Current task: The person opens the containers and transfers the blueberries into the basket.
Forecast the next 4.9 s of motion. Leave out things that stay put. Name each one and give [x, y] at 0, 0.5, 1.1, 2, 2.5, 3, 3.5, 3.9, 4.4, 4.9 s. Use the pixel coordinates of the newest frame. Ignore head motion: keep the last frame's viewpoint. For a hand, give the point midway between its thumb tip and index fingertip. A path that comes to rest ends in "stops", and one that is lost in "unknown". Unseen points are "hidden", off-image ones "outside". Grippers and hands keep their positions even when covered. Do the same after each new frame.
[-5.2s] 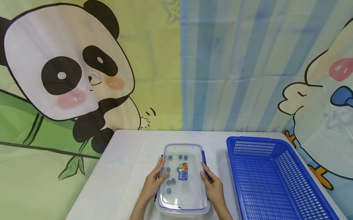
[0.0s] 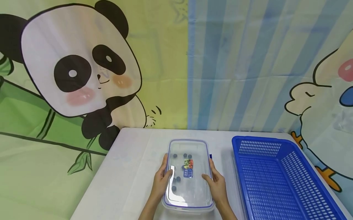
clear plastic lid with blue rim and label: [189, 173] [189, 172] [148, 179] [112, 209] [114, 209] [110, 211] stops
left hand: [168, 162] [168, 162] [124, 171] unknown
right hand: [205, 166] [206, 166] [168, 168] [131, 198] [131, 201] [134, 199] [180, 146] [187, 147] [188, 153] [189, 153]

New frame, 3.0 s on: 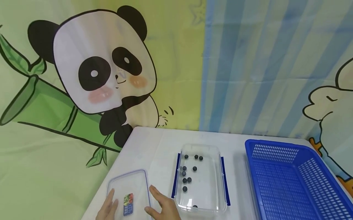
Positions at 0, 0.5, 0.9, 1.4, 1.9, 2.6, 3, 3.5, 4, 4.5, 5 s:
blueberry: [201, 158] hidden hidden hidden [201, 158] [202, 159] [201, 153] [234, 131] [273, 169] [270, 182] [261, 194]
left hand: [118, 192] [172, 168] [177, 169] stops
right hand: [147, 195] [192, 146] [198, 148] [200, 153] [200, 154] [199, 157] [198, 150] [234, 128] [271, 166] [269, 180] [268, 171]

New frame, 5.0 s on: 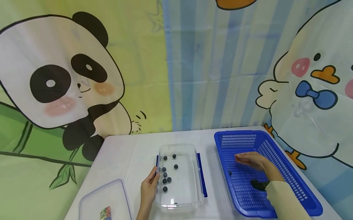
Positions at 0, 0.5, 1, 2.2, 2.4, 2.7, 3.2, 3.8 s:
right hand: [235, 157] [180, 148] [171, 156] [173, 167] [173, 166] [172, 166] stops

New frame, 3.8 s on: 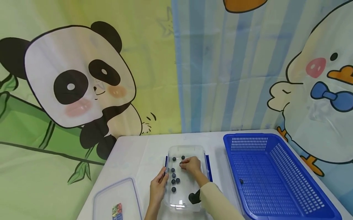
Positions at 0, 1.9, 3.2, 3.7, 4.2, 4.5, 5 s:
blueberry: [181, 164] [241, 182] stops
blueberry: [183, 157] [183, 157] [182, 158] [184, 158] [180, 155] [177, 144] [228, 141]
right hand: [179, 165] [238, 148] [181, 156] [181, 158] [178, 154] [176, 144] [227, 142]

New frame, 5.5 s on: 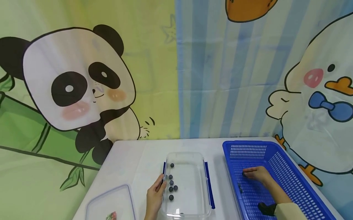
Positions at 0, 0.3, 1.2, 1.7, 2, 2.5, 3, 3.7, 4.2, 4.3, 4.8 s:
blueberry: [243, 173] [239, 181] stops
blueberry: [175, 188] [175, 188] [175, 188] [175, 188] [173, 187] [170, 188] [169, 188] [170, 184] [203, 169] [219, 166] [248, 173]
right hand: [245, 174] [245, 175] [177, 180] [177, 186] [175, 185] [170, 188] [169, 189] [169, 185] [203, 169] [219, 167] [249, 174]

